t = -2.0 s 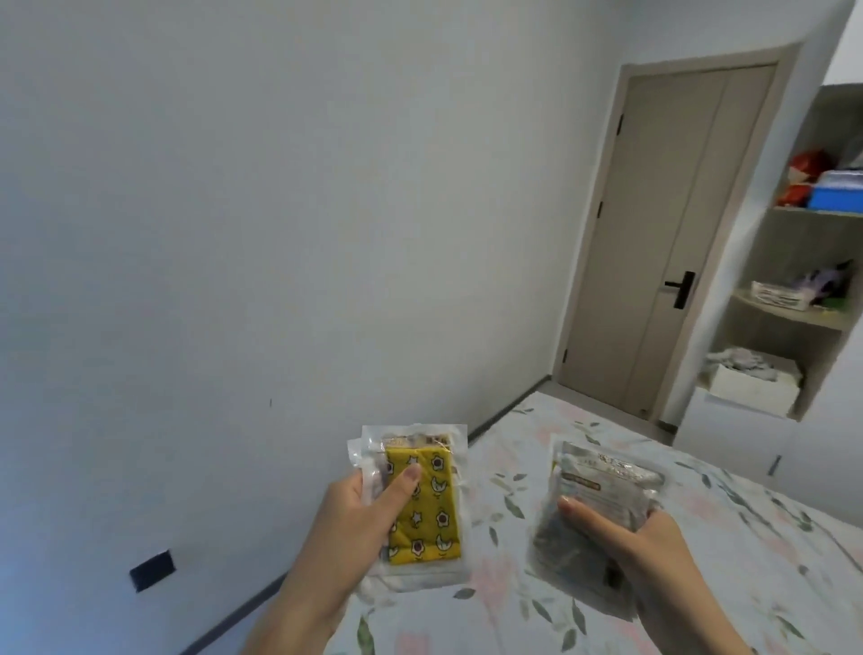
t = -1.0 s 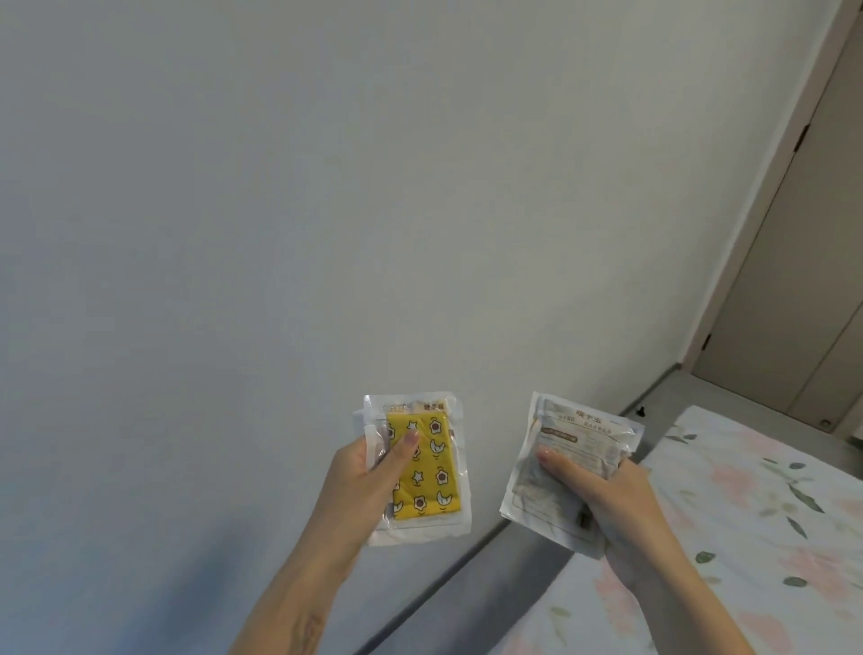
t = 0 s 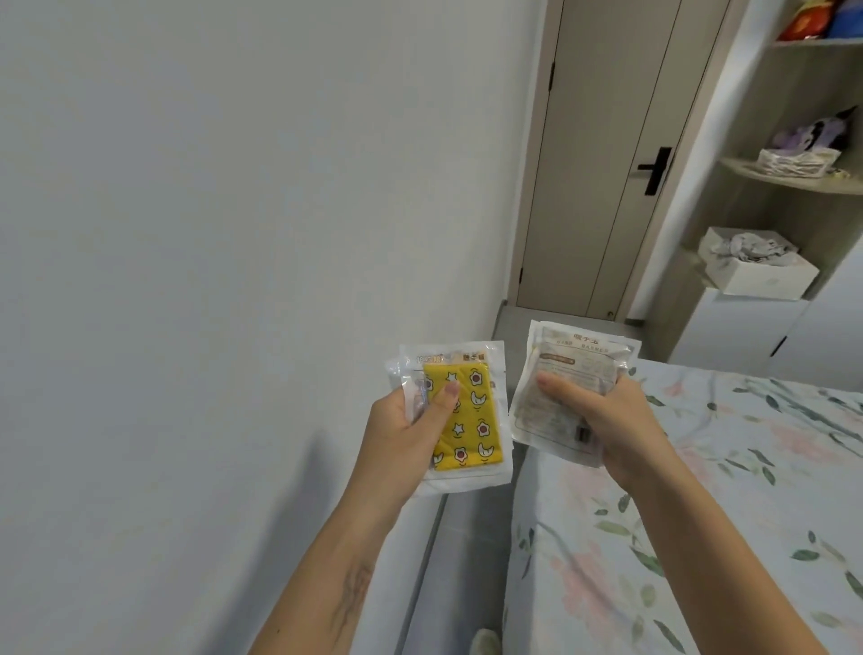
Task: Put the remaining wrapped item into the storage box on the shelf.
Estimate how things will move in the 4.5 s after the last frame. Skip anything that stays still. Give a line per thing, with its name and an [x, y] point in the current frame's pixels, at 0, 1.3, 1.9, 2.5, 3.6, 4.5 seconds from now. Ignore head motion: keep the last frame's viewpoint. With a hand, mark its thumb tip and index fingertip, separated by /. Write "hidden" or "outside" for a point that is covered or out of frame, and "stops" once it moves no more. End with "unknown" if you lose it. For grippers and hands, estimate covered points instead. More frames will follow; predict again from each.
bunch of wrapped packets, yellow patterned front: [457, 416] [554, 161] [596, 146] [671, 130] [782, 138] [790, 147]
bunch of wrapped packets, white printed back: [572, 390] [600, 154] [630, 142] [690, 124] [805, 132] [814, 137]
left hand: [452, 382]/[460, 385] [553, 152]/[556, 154] [598, 139]/[600, 139] [673, 127]/[675, 128] [780, 141]/[788, 136] [791, 149]/[786, 151]
right hand: [539, 379]/[543, 362] [592, 154]/[594, 152] [626, 144]/[628, 143] [686, 135]/[689, 137] [798, 146]/[805, 146] [813, 150]/[817, 146]

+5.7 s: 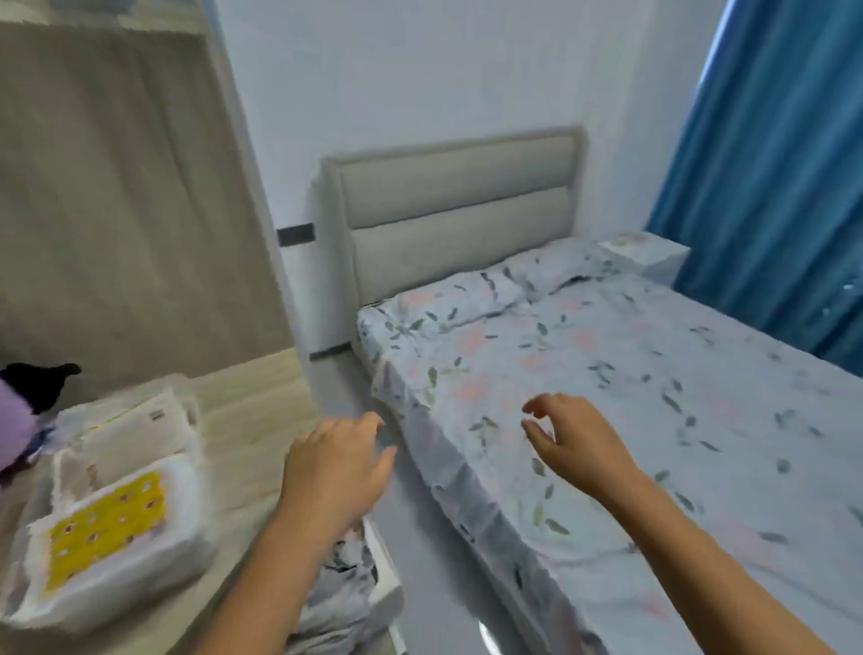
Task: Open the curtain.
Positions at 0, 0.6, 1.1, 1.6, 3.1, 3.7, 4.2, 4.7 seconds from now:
left hand: [391, 434]/[381, 411] outside outside outside outside outside outside outside
right hand: [514, 411]/[512, 400] outside unknown

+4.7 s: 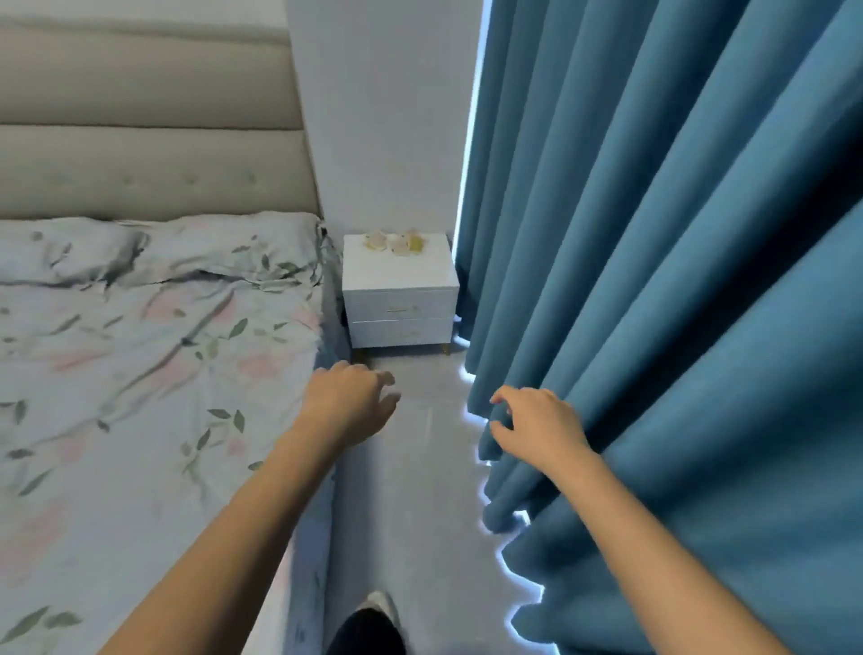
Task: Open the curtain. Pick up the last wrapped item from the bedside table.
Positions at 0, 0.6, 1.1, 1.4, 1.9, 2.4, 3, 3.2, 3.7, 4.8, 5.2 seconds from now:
bunch of wrapped packets, beige barcode label: [399, 246] [399, 246] [399, 246] [399, 246] [392, 246] [396, 262] [377, 255] [374, 255] [374, 259] [396, 251] [410, 250]
left hand: [394, 385]/[387, 384] [339, 219]/[334, 222] [377, 183]/[373, 185] [374, 197]/[371, 200] [370, 232]/[369, 235] [373, 235]/[375, 236] [376, 230]/[377, 231] [373, 229]/[374, 232] [371, 233]/[363, 234] [393, 225]/[392, 234] [406, 233]/[398, 235]
right hand: [492, 408]/[488, 389] [422, 220]/[426, 217] [421, 191]/[421, 189] [412, 206]/[412, 205] [392, 233]/[391, 229] [394, 248]/[389, 240] [384, 223]/[385, 231] [408, 239]/[423, 235] [407, 238]/[413, 239] [409, 231]/[410, 230] [422, 231]/[425, 236]

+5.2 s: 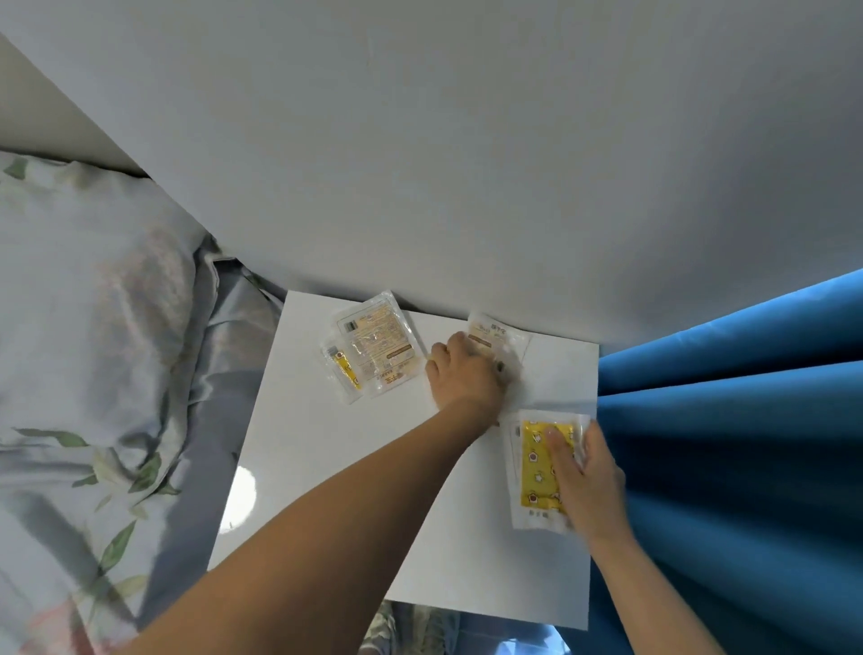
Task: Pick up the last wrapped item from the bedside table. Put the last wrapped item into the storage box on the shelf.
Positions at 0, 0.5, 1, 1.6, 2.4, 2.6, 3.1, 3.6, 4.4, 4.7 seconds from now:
bunch of wrapped packets, beige barcode label: [494, 365] [498, 381] [219, 604] hidden hidden hidden hidden hidden hidden hidden
bunch of wrapped packets, yellow with white border: [546, 467] [558, 498] [474, 553] hidden hidden hidden hidden hidden hidden hidden
left hand: [495, 364]/[467, 343] [499, 389]/[491, 375] [247, 542]/[261, 532] unknown
right hand: [551, 428]/[554, 433] [557, 455]/[559, 461] [471, 481]/[472, 468] unknown

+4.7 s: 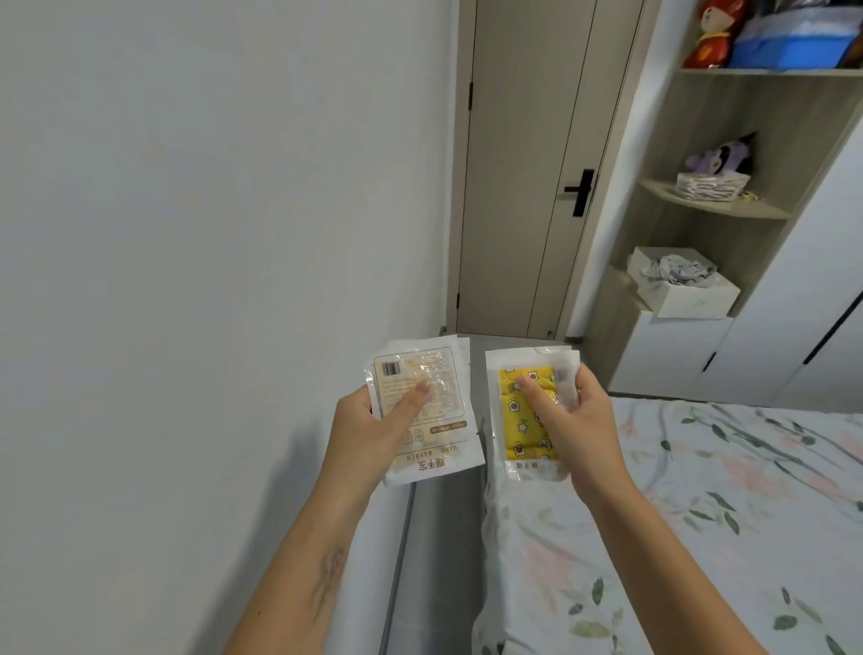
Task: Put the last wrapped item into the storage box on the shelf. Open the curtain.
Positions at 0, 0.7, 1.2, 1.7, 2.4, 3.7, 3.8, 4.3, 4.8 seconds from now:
bunch of wrapped packets, beige barcode label: [425, 408] [430, 276] [454, 214] [485, 176] [581, 157] [702, 171] stops
bunch of wrapped packets, yellow with white border: [531, 413] [480, 261] [494, 203] [519, 176] [603, 157] [720, 166] stops
left hand: [429, 382]/[429, 382] [431, 273]/[433, 273] [452, 213]/[453, 212] [483, 177]/[484, 176] [583, 158]/[584, 158] [705, 168]/[695, 166] [706, 162]/[692, 171] [705, 170]/[703, 168] [704, 171]/[699, 170]
right hand: [522, 373]/[536, 365] [484, 259]/[489, 256] [495, 205]/[499, 204] [519, 180]/[522, 180] [608, 161]/[612, 161] [717, 167]/[727, 170] stops

